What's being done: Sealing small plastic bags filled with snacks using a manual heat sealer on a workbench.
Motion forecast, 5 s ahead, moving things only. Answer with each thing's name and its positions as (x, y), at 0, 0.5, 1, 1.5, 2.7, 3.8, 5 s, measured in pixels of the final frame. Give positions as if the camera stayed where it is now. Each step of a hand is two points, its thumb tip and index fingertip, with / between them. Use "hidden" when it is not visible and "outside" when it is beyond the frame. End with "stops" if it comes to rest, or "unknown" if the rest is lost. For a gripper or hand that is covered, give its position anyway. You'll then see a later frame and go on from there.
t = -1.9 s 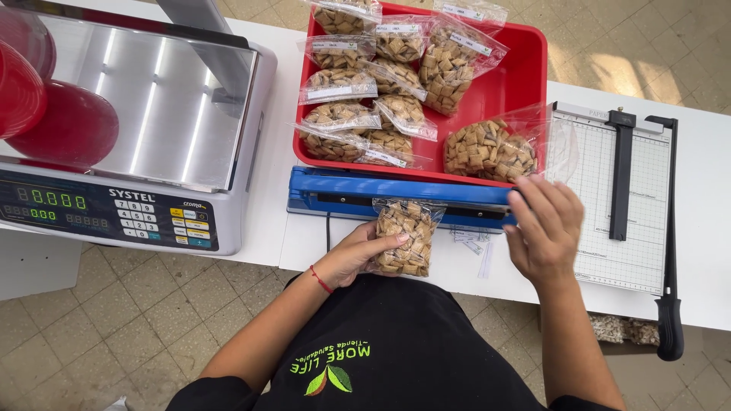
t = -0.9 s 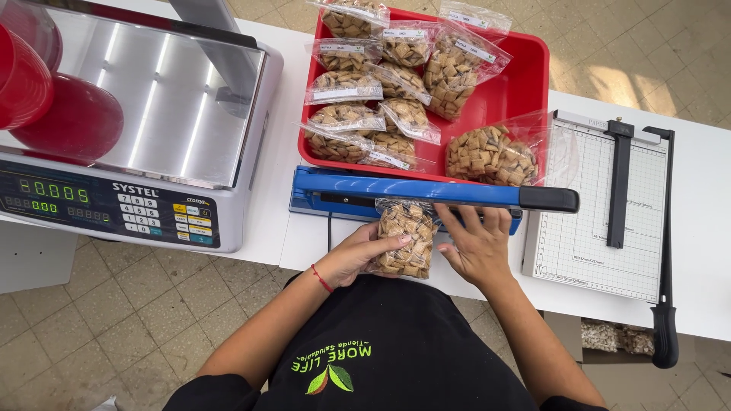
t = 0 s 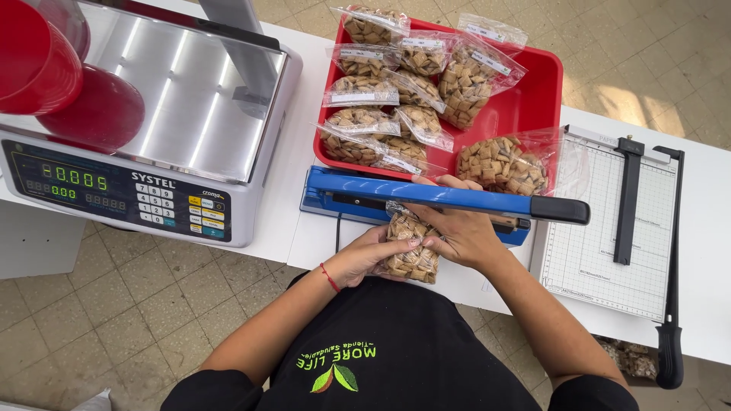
clear bag of snacks: (411, 244) (410, 244) (415, 242) (414, 241) (431, 244) (449, 241) (425, 245)
small white paper label: hidden hidden hidden hidden hidden (506, 292) (462, 236)
left hand: (422, 242)/(419, 236) (418, 241)/(416, 235) (420, 242)/(417, 233) (420, 240)/(417, 233) (428, 274)/(431, 231) (435, 231)/(443, 227) (425, 240)/(425, 242)
right hand: (417, 248)/(402, 202) (404, 248)/(384, 199) (451, 235)/(452, 185) (457, 203)/(468, 190) (431, 271)/(459, 225) (508, 308)/(507, 306) (473, 237)/(473, 236)

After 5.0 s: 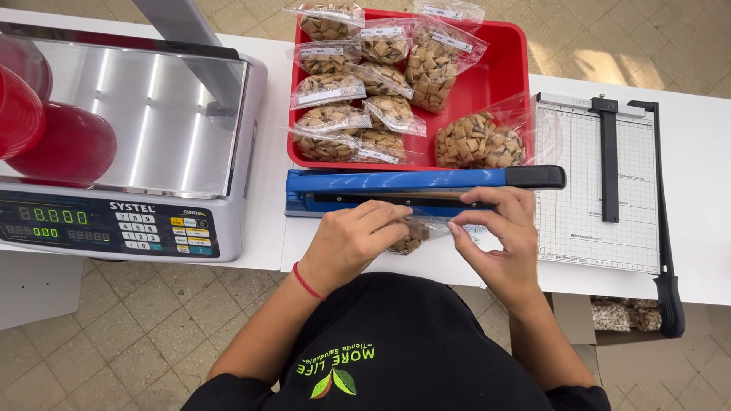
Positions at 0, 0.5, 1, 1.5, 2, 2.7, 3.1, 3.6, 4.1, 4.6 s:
clear bag of snacks: (405, 235) (405, 240) (400, 239) (405, 235) (405, 234) (404, 234) (394, 267) (400, 249) (403, 241) (403, 241)
small white paper label: (440, 221) (426, 227) (423, 223) (420, 219) (417, 215) (415, 219) (396, 282) (409, 211) (411, 201) (410, 201)
left hand: (405, 231)/(405, 232) (407, 227)/(407, 229) (402, 223)/(410, 219) (387, 223)/(390, 229) (390, 216)/(397, 203) (385, 216)/(385, 215) (343, 327)/(371, 235) (396, 211)/(414, 226) (396, 198)/(411, 215) (394, 199)/(416, 221)
right hand: (451, 220)/(451, 219) (427, 236)/(423, 226) (421, 227)/(413, 225) (453, 224)/(475, 229) (439, 225)/(445, 204) (448, 218)/(450, 216) (435, 279)/(447, 274) (441, 200)/(445, 205) (455, 194)/(470, 209) (484, 184)/(484, 165)

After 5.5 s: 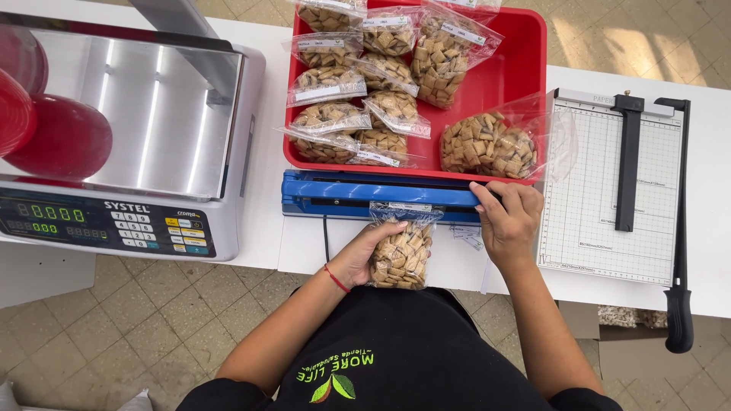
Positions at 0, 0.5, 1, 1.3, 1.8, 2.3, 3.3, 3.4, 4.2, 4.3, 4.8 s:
left hand: (414, 227)/(420, 235) (413, 227)/(417, 236) (412, 225)/(418, 236) (410, 225)/(416, 238) (410, 221)/(418, 234) (397, 222)/(415, 229) (389, 208)/(416, 227) (393, 209)/(417, 227) (393, 221)/(421, 237) (393, 222)/(425, 238) (401, 230)/(420, 234)
right hand: (479, 207)/(472, 183) (479, 207)/(471, 183) (481, 206)/(478, 180) (511, 273)/(528, 248) (422, 272)/(430, 204) (410, 274)/(384, 214) (450, 208)/(452, 195) (443, 201)/(449, 198) (440, 195)/(448, 185) (439, 194)/(448, 180) (428, 204)/(439, 208)

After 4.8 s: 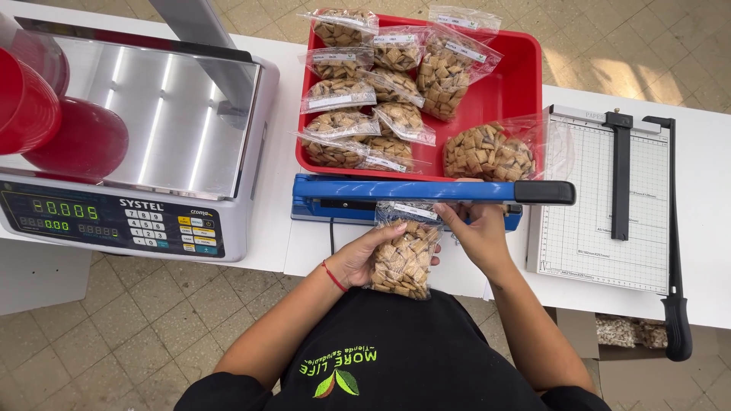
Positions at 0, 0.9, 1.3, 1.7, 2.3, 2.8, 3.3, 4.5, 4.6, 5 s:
clear bag of snacks: (405, 253) (444, 281) (462, 274) (494, 79) (453, 106) (459, 117) stops
clear bag of snacks: (473, 150) (473, 150) (473, 150) (473, 150) (473, 150) (473, 153) (540, 115) (418, 249) stops
small white paper label: (416, 211) (467, 258) hidden hidden hidden hidden hidden hidden hidden hidden
left hand: (412, 228)/(428, 233) (463, 304)/(472, 267) (467, 322)/(486, 257) (489, 112)/(505, 59) (445, 101)/(451, 82) (506, 151)/(529, 130) (581, 75)/(578, 76) (405, 242)/(410, 239) stops
right hand: (436, 205)/(446, 210) (464, 251)/(458, 237) (481, 255)/(468, 251) (718, 215)/(707, 191) (623, 186)/(616, 185) (620, 204)/(614, 198) (646, 229)/(660, 210) (437, 255)/(447, 237) (447, 256)/(453, 239) (449, 256)/(458, 234)

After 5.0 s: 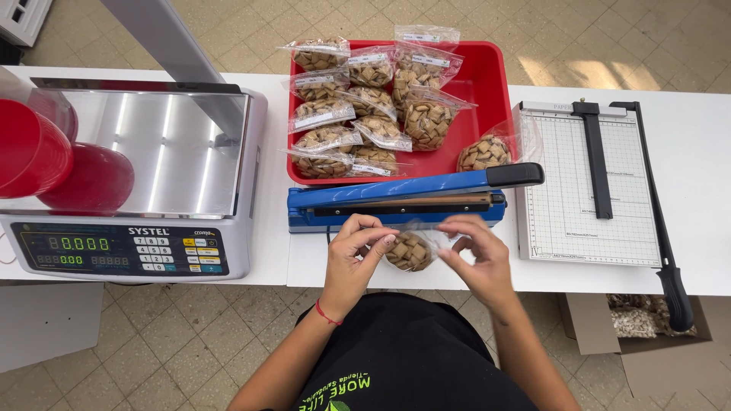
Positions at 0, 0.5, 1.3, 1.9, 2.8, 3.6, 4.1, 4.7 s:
clear bag of snacks: (409, 249) (413, 249) (421, 251) (416, 243) (416, 248) (413, 247) (415, 240) (409, 293)
left hand: (390, 235)/(397, 230) (399, 241)/(395, 235) (405, 247)/(399, 244) (400, 247)/(400, 225) (390, 237)/(395, 234) (388, 246)/(388, 227) (384, 232)/(389, 238) (327, 263)/(417, 243)
right hand: (436, 248)/(442, 227) (432, 255)/(448, 258) (450, 247)/(441, 243) (433, 252)/(438, 230) (457, 237)/(447, 234) (442, 249)/(450, 220) (459, 234)/(450, 238) (442, 261)/(440, 262)

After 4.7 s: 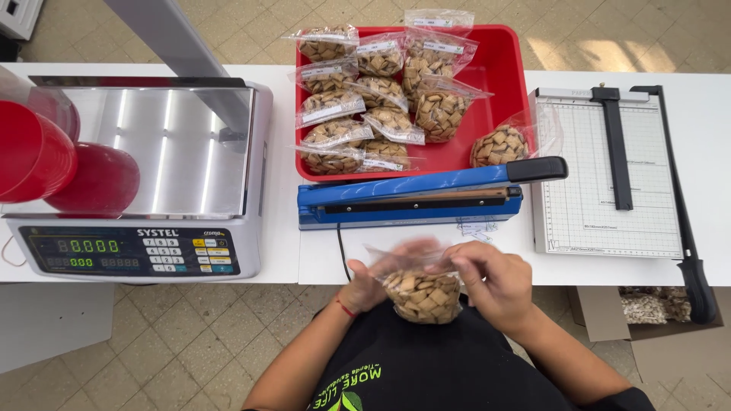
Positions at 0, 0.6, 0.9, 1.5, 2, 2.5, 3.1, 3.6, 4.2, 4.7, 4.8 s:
clear bag of snacks: (423, 290) (410, 236) stops
left hand: (338, 262)/(430, 238) (417, 242)/(412, 225) (421, 236)/(417, 223) (420, 234)/(417, 223) (416, 237)/(416, 222) stops
right hand: (456, 258)/(454, 258) (447, 178)/(452, 193) (440, 176)/(447, 171) (443, 231)/(421, 202) (404, 230)/(369, 212) (454, 233)/(442, 192) (412, 238)/(383, 196) (404, 240)/(368, 199) (592, 191)/(589, 150) (479, 192)/(470, 175) (483, 189)/(474, 173)

